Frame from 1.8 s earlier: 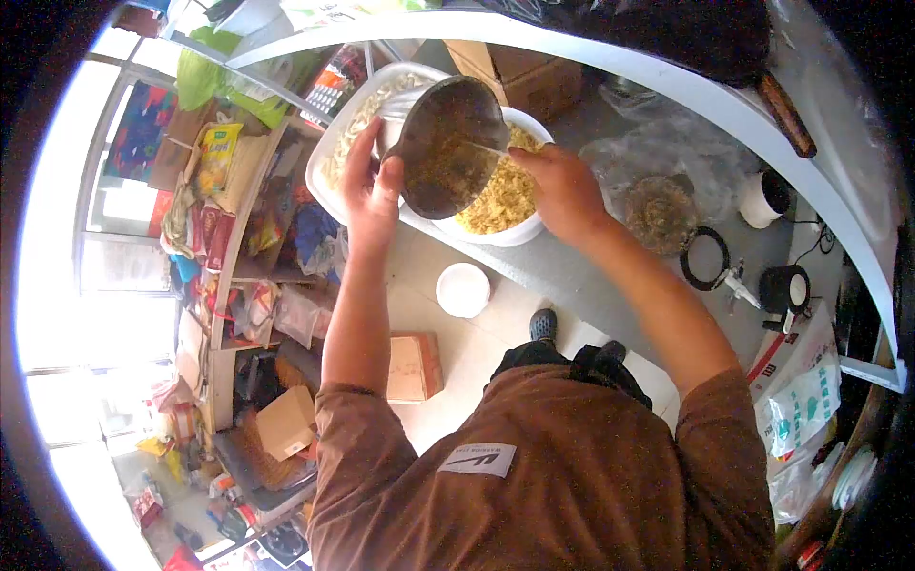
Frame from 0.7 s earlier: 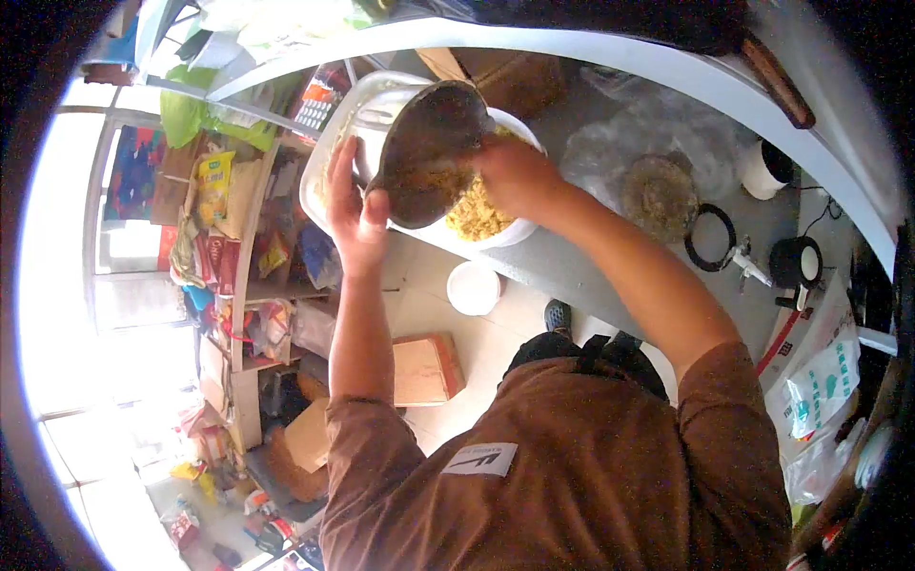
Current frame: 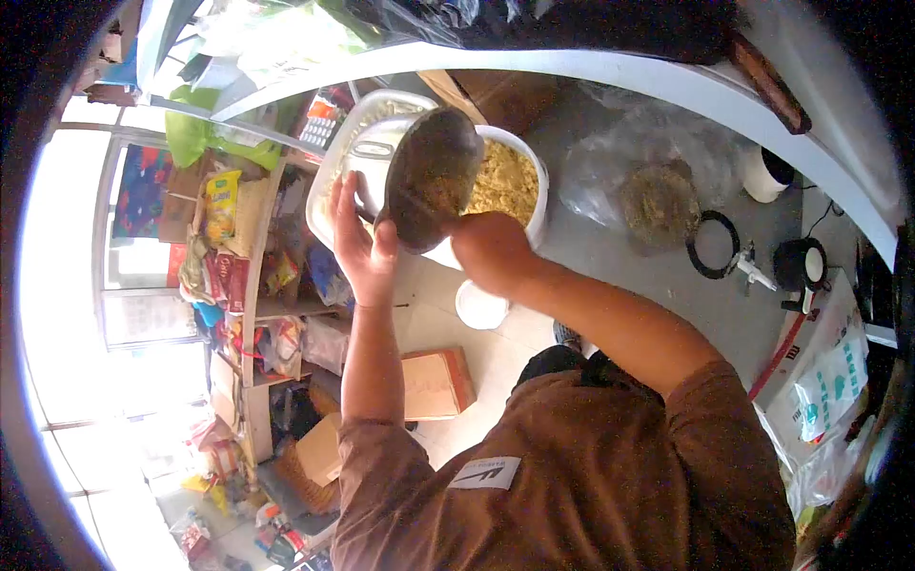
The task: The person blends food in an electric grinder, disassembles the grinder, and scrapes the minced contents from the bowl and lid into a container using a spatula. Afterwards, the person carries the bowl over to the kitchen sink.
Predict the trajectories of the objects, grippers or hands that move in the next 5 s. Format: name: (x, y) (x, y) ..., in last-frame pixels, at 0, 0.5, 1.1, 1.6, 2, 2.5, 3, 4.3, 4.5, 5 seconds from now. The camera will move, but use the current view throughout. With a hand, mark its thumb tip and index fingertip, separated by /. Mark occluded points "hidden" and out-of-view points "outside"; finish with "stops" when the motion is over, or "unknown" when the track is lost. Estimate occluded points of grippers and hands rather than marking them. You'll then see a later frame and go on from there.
stainless steel grinder bowl: (420, 177) (400, 178) (401, 167) (396, 162) (391, 159) (387, 155) (375, 186) (740, 342) (733, 335) (733, 335)
white plastic spatula: (440, 218) (447, 146) (444, 193) (460, 193) (477, 193) (464, 179) (468, 186) (773, 337) (777, 332) (764, 302)
left hand: (391, 226)/(351, 178) (394, 228)/(346, 179) (396, 230)/(343, 177) (404, 217)/(344, 176) (404, 211)/(342, 175) (368, 193)/(332, 174) (322, 219)/(330, 204) (705, 321)/(694, 306) (667, 278)/(658, 276) (641, 227)/(642, 226)
right hand: (458, 243)/(434, 215) (499, 178)/(474, 154) (495, 187)/(473, 185) (505, 195)/(489, 188) (519, 190)/(502, 187) (516, 199)/(498, 180) (517, 230)/(505, 197) (765, 364)/(760, 360) (769, 363)/(767, 357) (765, 341)/(766, 326)

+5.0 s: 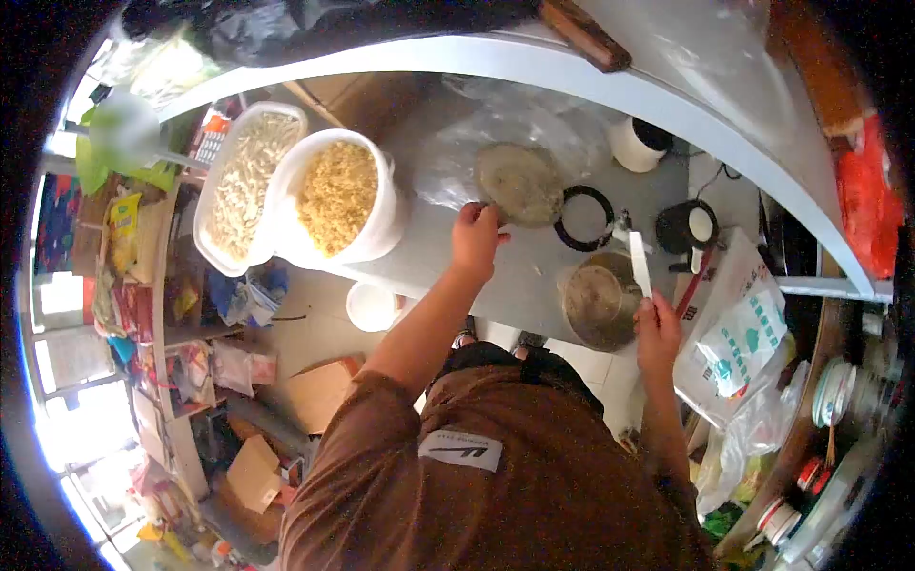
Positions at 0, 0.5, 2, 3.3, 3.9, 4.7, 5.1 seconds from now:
white plastic spatula: (639, 266) (274, 213) (304, 185) (267, 175) (262, 188) (257, 222) (302, 202)
clear round grinder lid: (519, 186) (294, 210) (250, 190) (268, 161) (265, 149) (268, 160) (268, 169)
left hand: (492, 208)/(495, 206) (227, 243)/(232, 233) (202, 227)/(198, 217) (223, 205)/(224, 198) (216, 203)/(220, 190) (223, 212)/(224, 201) (222, 217)/(221, 206)
right hand: (646, 304)/(646, 289) (357, 222)/(312, 200) (343, 200)/(321, 188) (292, 209)/(280, 191) (296, 214)/(286, 193) (297, 243)/(277, 218) (337, 223)/(322, 206)

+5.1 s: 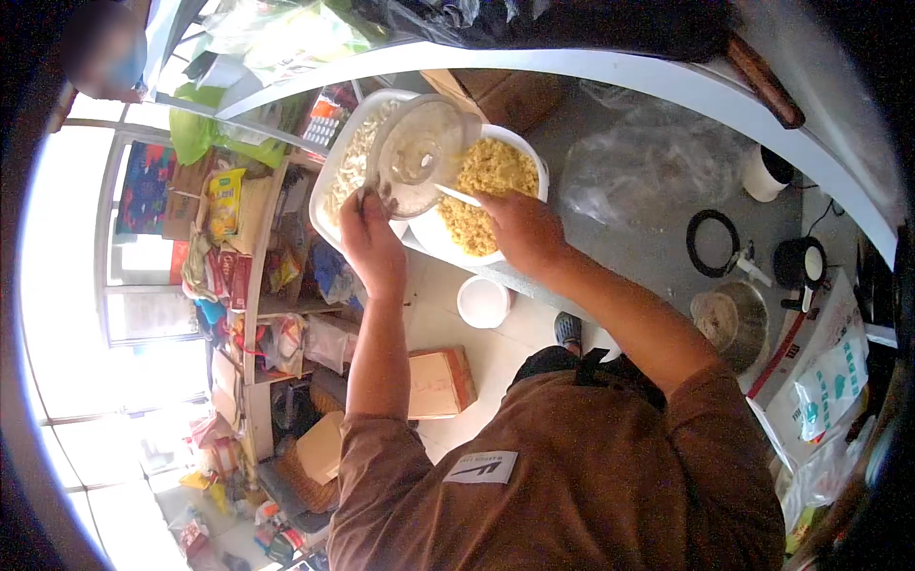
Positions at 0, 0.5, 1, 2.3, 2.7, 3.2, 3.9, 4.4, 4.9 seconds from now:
white plastic spatula: (457, 196) (478, 140) (469, 191) (448, 179) (464, 141) (482, 176) (478, 194) (501, 214) (528, 217)
clear round grinder lid: (423, 157) (426, 159) (431, 161) (428, 163) (430, 166) (428, 163) (431, 169) (404, 176) (388, 197)
left hand: (370, 199)/(368, 189) (377, 206)/(376, 196) (383, 204)/(381, 194) (379, 204)/(377, 195) (385, 204)/(379, 192) (382, 209)/(375, 195) (382, 218)/(380, 208) (358, 221)/(363, 209) (348, 245)/(354, 229)
right hand: (495, 221)/(479, 202) (524, 171)/(508, 148) (511, 207)/(491, 192) (499, 212)/(478, 186) (511, 181)/(493, 155) (522, 187)/(502, 172) (512, 197)/(493, 190) (546, 224)/(532, 214) (575, 242)/(562, 220)

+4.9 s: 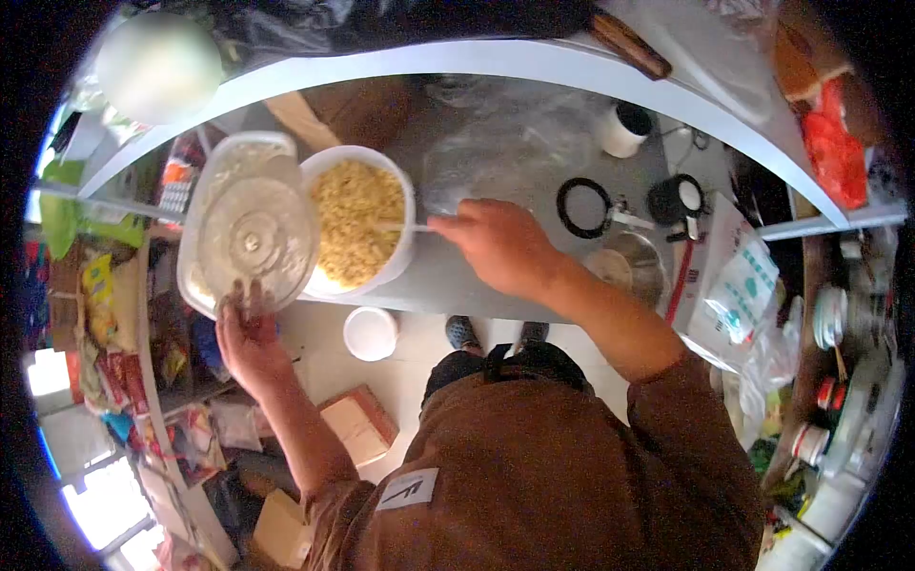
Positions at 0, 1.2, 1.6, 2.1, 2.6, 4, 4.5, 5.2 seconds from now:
stainless steel grinder bowl: (626, 270) (626, 270) (626, 270) (626, 270) (626, 270) (559, 360) (499, 391) (505, 383)
white plastic spatula: (405, 227) (662, 179) (630, 262) (615, 259) (676, 261) (625, 260) (651, 217) (632, 204)
clear round grinder lid: (256, 244) (496, 288) (493, 272) (478, 273) (553, 278) (537, 360) (491, 388) (500, 380)
white grinder blade assembly: (629, 217) (642, 195) (632, 282) (621, 282) (621, 276) hidden hidden hidden
left hand: (228, 308)/(229, 289) (456, 328)/(450, 309) (446, 309)/(446, 290) (426, 307)/(429, 289) (491, 297)/(497, 284) (513, 407)/(516, 400) (463, 428)/(464, 426) (470, 416)/(470, 420)
right hand: (459, 239)/(440, 221) (667, 200)/(669, 199) (650, 283)/(654, 278) (628, 280)/(634, 276) (673, 279)/(678, 272) (640, 280)/(634, 274) (656, 236)/(658, 232) (644, 221)/(644, 217)

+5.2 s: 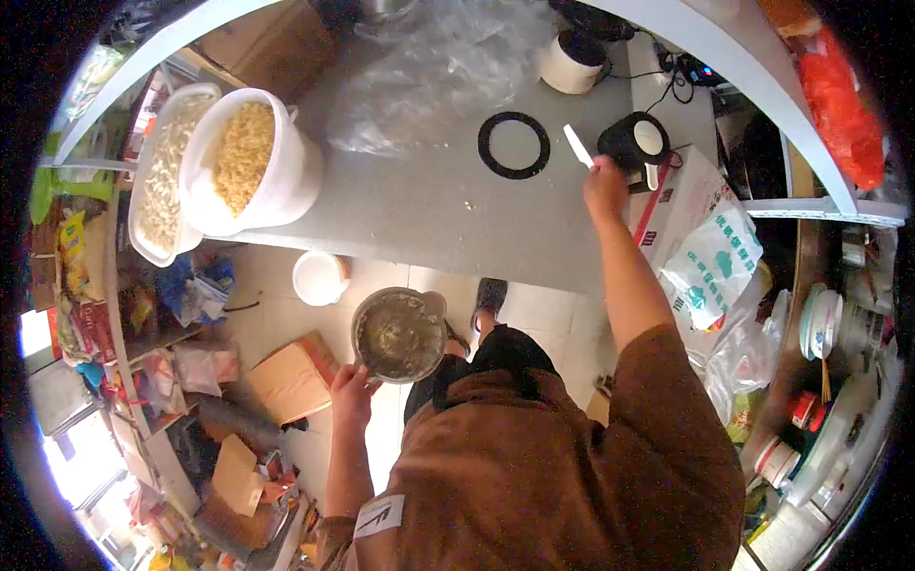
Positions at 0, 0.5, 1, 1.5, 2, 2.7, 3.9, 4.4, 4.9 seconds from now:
stainless steel grinder bowl: (399, 335) (413, 326) (426, 321) (443, 308) (449, 303) (439, 301) (415, 298) (396, 293) (397, 291)
white plastic spatula: (578, 146) (550, 189) (551, 187) (534, 192) (494, 199) (477, 140) (449, 180) (400, 172) (413, 204)
clear round grinder lid: (399, 333) (413, 323) (426, 318) (442, 307) (446, 302) (436, 300) (410, 297) (390, 293) (390, 292)
left hand: (362, 368)/(362, 372) (377, 355)/(377, 361) (388, 348)/(389, 354) (405, 328)/(406, 331) (409, 324)/(410, 327) (402, 329)/(404, 331) (383, 330)/(386, 334) (367, 326)/(370, 330) (366, 327)/(370, 329)
right hand: (592, 167)/(592, 162) (574, 205)/(574, 201) (573, 205)/(572, 202) (552, 211)/(554, 207) (521, 211)/(522, 210) (501, 151)/(502, 150) (473, 191)/(475, 188) (424, 178)/(425, 178) (442, 206)/(441, 204)

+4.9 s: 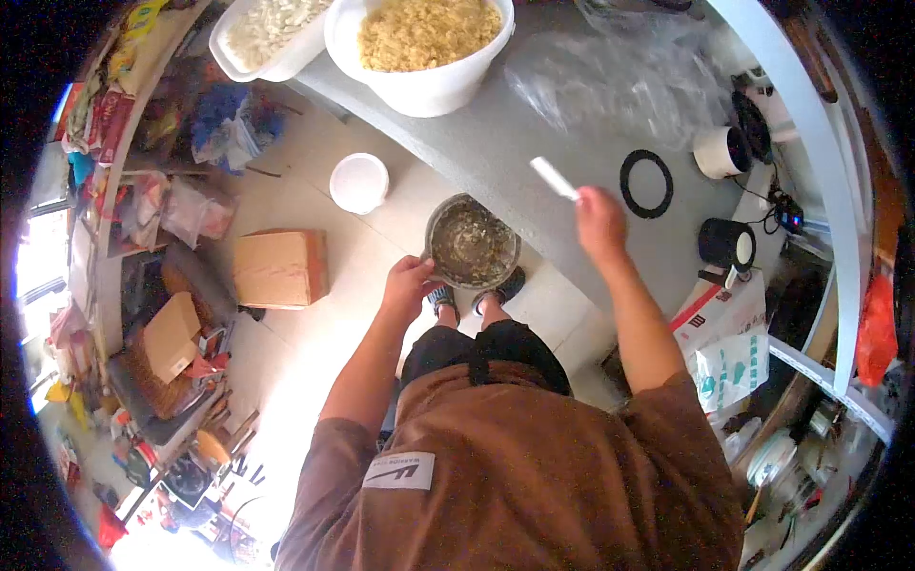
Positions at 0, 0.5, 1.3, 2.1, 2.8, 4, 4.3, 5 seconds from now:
stainless steel grinder bowl: (473, 243) (490, 256) (479, 257) (478, 268) (472, 264) (436, 270) (426, 262) (428, 265)
white plastic spatula: (555, 178) (570, 207) (550, 220) (661, 238) (572, 223) (644, 237) (658, 251) (681, 274)
clear round grinder lid: (473, 241) (491, 253) (479, 255) (479, 266) (473, 263) (437, 267) (427, 258) (428, 263)
left hand: (430, 262)/(431, 266) (446, 266)/(446, 269) (434, 269)/(434, 274) (431, 276)/(431, 280) (425, 274)/(426, 277) (392, 298)/(396, 296) (384, 292)/(391, 287) (385, 305)/(391, 301)
right hand: (581, 198)/(580, 196) (589, 231)/(591, 227) (572, 246)/(576, 240) (660, 264)/(661, 263) (588, 253)/(589, 252) (649, 268)/(649, 261) (658, 280)/(664, 273) (758, 368)/(761, 366)

